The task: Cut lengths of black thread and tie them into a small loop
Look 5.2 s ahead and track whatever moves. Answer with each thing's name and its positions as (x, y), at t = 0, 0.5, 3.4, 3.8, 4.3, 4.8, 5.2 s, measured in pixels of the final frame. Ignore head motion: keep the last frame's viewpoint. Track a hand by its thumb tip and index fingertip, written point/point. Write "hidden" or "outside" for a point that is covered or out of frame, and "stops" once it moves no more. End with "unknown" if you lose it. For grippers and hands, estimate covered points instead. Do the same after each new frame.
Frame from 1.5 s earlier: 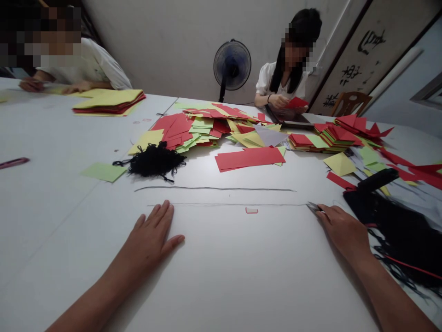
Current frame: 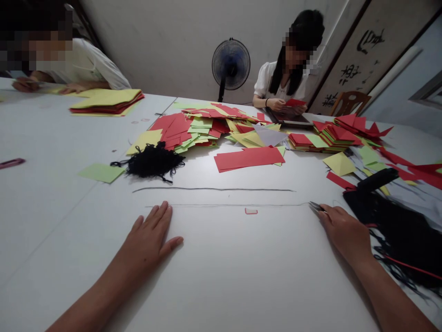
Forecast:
black thread snips: (317, 207) (316, 208) (326, 215) (330, 210) (333, 207) (328, 209) (322, 210)
left hand: (177, 234)/(171, 209) (177, 234)/(171, 209) (178, 237)/(173, 210) (195, 220)/(201, 211) (302, 211)/(300, 205) (303, 204)/(302, 206) (303, 202)/(301, 204)

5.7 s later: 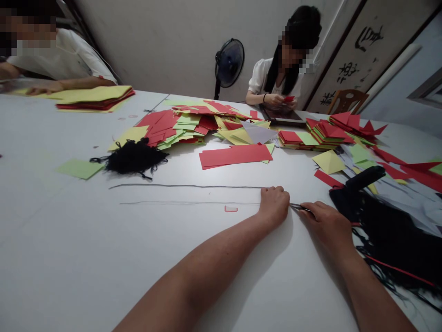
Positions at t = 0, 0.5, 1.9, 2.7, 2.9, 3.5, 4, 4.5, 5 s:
black thread snips: (303, 208) (310, 205) (302, 195) (291, 186) (286, 186) (282, 187) (280, 188) (314, 186) (290, 188)
length of black thread: (209, 203) (210, 203) (195, 208) (208, 197) (208, 190) (209, 188) (208, 187) hidden hidden
left hand: (284, 201)/(285, 203) (287, 202)/(285, 203) (287, 202)/(267, 194) (109, 206)/(116, 208) (116, 195)/(119, 199) (123, 187)/(125, 190) (124, 185)/(126, 187) (121, 184)/(123, 182) (127, 186)/(124, 181)
right hand: (301, 208)/(300, 209) (306, 204)/(307, 200) (277, 194)/(280, 198) (282, 187)/(286, 192) (279, 188)/(282, 194) (277, 189)/(277, 191) (275, 189)/(276, 188) (300, 185)/(303, 189) (281, 193)/(286, 196)

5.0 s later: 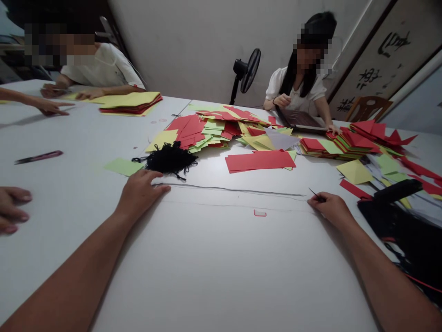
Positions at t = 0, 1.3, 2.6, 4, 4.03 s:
black thread snips: (318, 196) (290, 214) (354, 235) (358, 222) (357, 222)
black thread spool with red core: (374, 219) (374, 219) (348, 247) (352, 237) (352, 236)
length of black thread: hidden (250, 206) (287, 207) (260, 205) (259, 205)
left hand: (167, 184)/(164, 179) (213, 198)/(218, 191) (246, 187)/(250, 191) (192, 191)/(193, 194) (194, 192)/(195, 195)
right hand: (307, 200)/(312, 203) (287, 216)/(287, 215) (344, 251)/(331, 232) (338, 223)/(339, 211) (338, 221)/(339, 210)

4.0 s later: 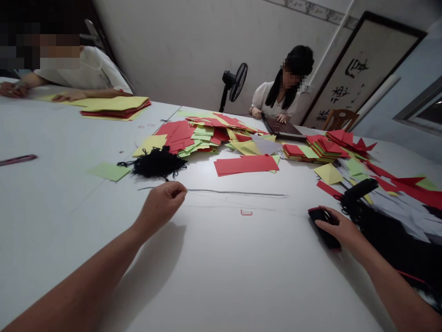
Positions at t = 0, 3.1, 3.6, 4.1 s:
length of black thread: (245, 204) (226, 212) (227, 215) (230, 214)
left hand: (183, 193)/(184, 197) (184, 241)/(175, 210) (179, 238)/(170, 210) (179, 235)/(168, 212)

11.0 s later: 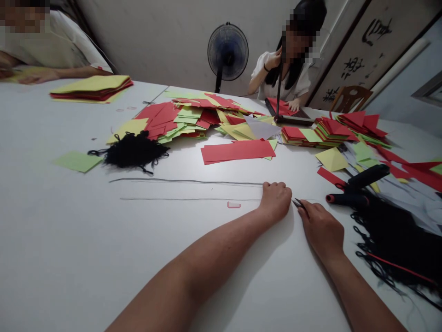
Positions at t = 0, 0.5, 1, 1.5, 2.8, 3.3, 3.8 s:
black thread snips: (300, 205) (299, 204) (297, 204) (299, 205) (316, 204) (315, 203) (327, 199)
left hand: (285, 196)/(286, 198) (288, 196)/(286, 198) (287, 196)/(286, 198) (287, 196)/(286, 198) (288, 192)/(288, 196) (289, 190)/(290, 193) (292, 190)/(288, 181)
right hand: (302, 206)/(300, 201) (301, 206)/(300, 200) (302, 206)/(299, 200) (303, 206)/(301, 202) (303, 201)/(302, 198) (308, 203)/(310, 203) (305, 192)/(305, 187)

